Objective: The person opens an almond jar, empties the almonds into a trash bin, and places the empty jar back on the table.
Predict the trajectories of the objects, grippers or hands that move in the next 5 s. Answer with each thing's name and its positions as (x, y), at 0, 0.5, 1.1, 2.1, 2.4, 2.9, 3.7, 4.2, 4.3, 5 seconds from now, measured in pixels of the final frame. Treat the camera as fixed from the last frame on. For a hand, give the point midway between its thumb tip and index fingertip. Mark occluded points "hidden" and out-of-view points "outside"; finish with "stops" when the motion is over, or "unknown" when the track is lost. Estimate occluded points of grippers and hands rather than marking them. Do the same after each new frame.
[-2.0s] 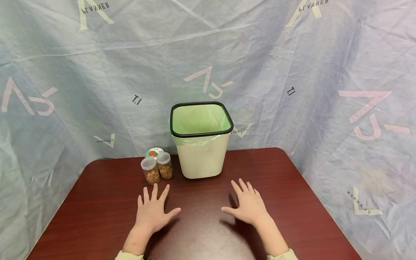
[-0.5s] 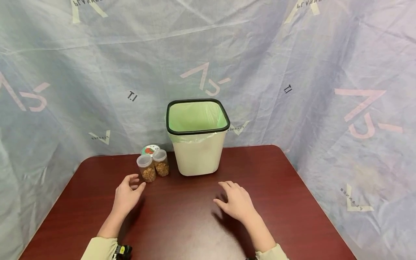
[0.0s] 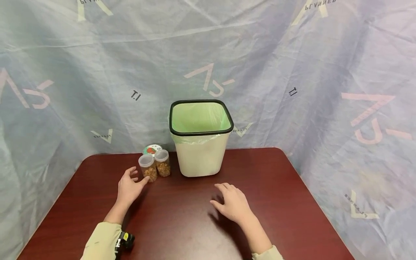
clear plastic almond jar: (148, 169) (149, 169) (149, 169) (148, 169) (148, 171) (150, 173) (164, 176) (175, 181) (178, 181) (188, 185)
translucent round jar lid: (146, 160) (146, 160) (146, 160) (147, 161) (146, 163) (148, 166) (164, 168) (179, 173) (182, 174) (198, 182)
left hand: (141, 172) (146, 171) (149, 172) (150, 173) (150, 175) (152, 178) (166, 180) (175, 185) (177, 185) (185, 188)
right hand: (213, 194) (212, 194) (207, 195) (201, 194) (199, 193) (194, 194) (198, 190) (204, 187) (205, 186) (206, 183)

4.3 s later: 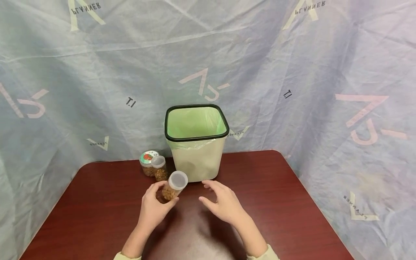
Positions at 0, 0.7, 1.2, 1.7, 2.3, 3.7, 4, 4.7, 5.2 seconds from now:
clear plastic almond jar: (174, 186) (185, 191) (190, 194) (191, 192) (194, 194) (192, 196) stops
translucent round jar lid: (178, 180) (195, 187) (203, 191) (202, 189) (206, 189) (205, 192) stops
left hand: (174, 191) (181, 193) (184, 195) (185, 196) (188, 197) (187, 200) stops

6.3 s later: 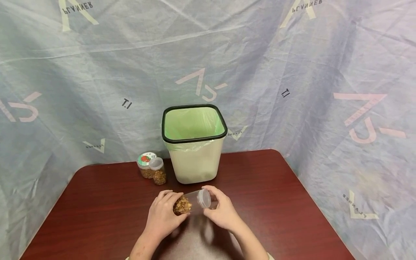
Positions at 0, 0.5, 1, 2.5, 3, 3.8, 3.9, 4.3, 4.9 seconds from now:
translucent round jar lid: (205, 199) (206, 198) (206, 198) (213, 200) (219, 197) (232, 189) (233, 187) (237, 183) (241, 175)
right hand: (203, 200) (206, 192) (206, 198) (214, 201) (219, 198) (232, 190) (234, 188) (236, 184) (240, 176)

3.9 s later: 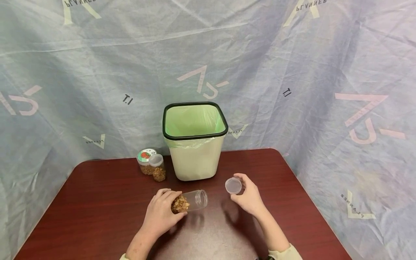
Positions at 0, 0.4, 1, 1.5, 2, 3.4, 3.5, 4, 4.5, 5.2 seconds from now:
translucent round jar lid: (233, 186) (237, 181) (240, 173) (241, 169) (241, 167) (240, 171) stops
right hand: (234, 186) (236, 182) (239, 174) (242, 169) (242, 168) (243, 160) (243, 155) (240, 131) (232, 115) (222, 116)

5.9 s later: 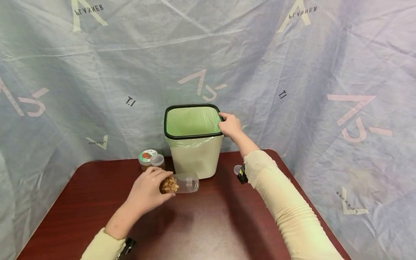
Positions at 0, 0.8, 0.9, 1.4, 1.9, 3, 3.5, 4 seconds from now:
clear plastic almond jar: (180, 183) (162, 131) (160, 126) (159, 106) (166, 101) (176, 104) stops
left hand: (174, 184) (154, 134) (152, 128) (149, 109) (156, 102) (166, 101) stops

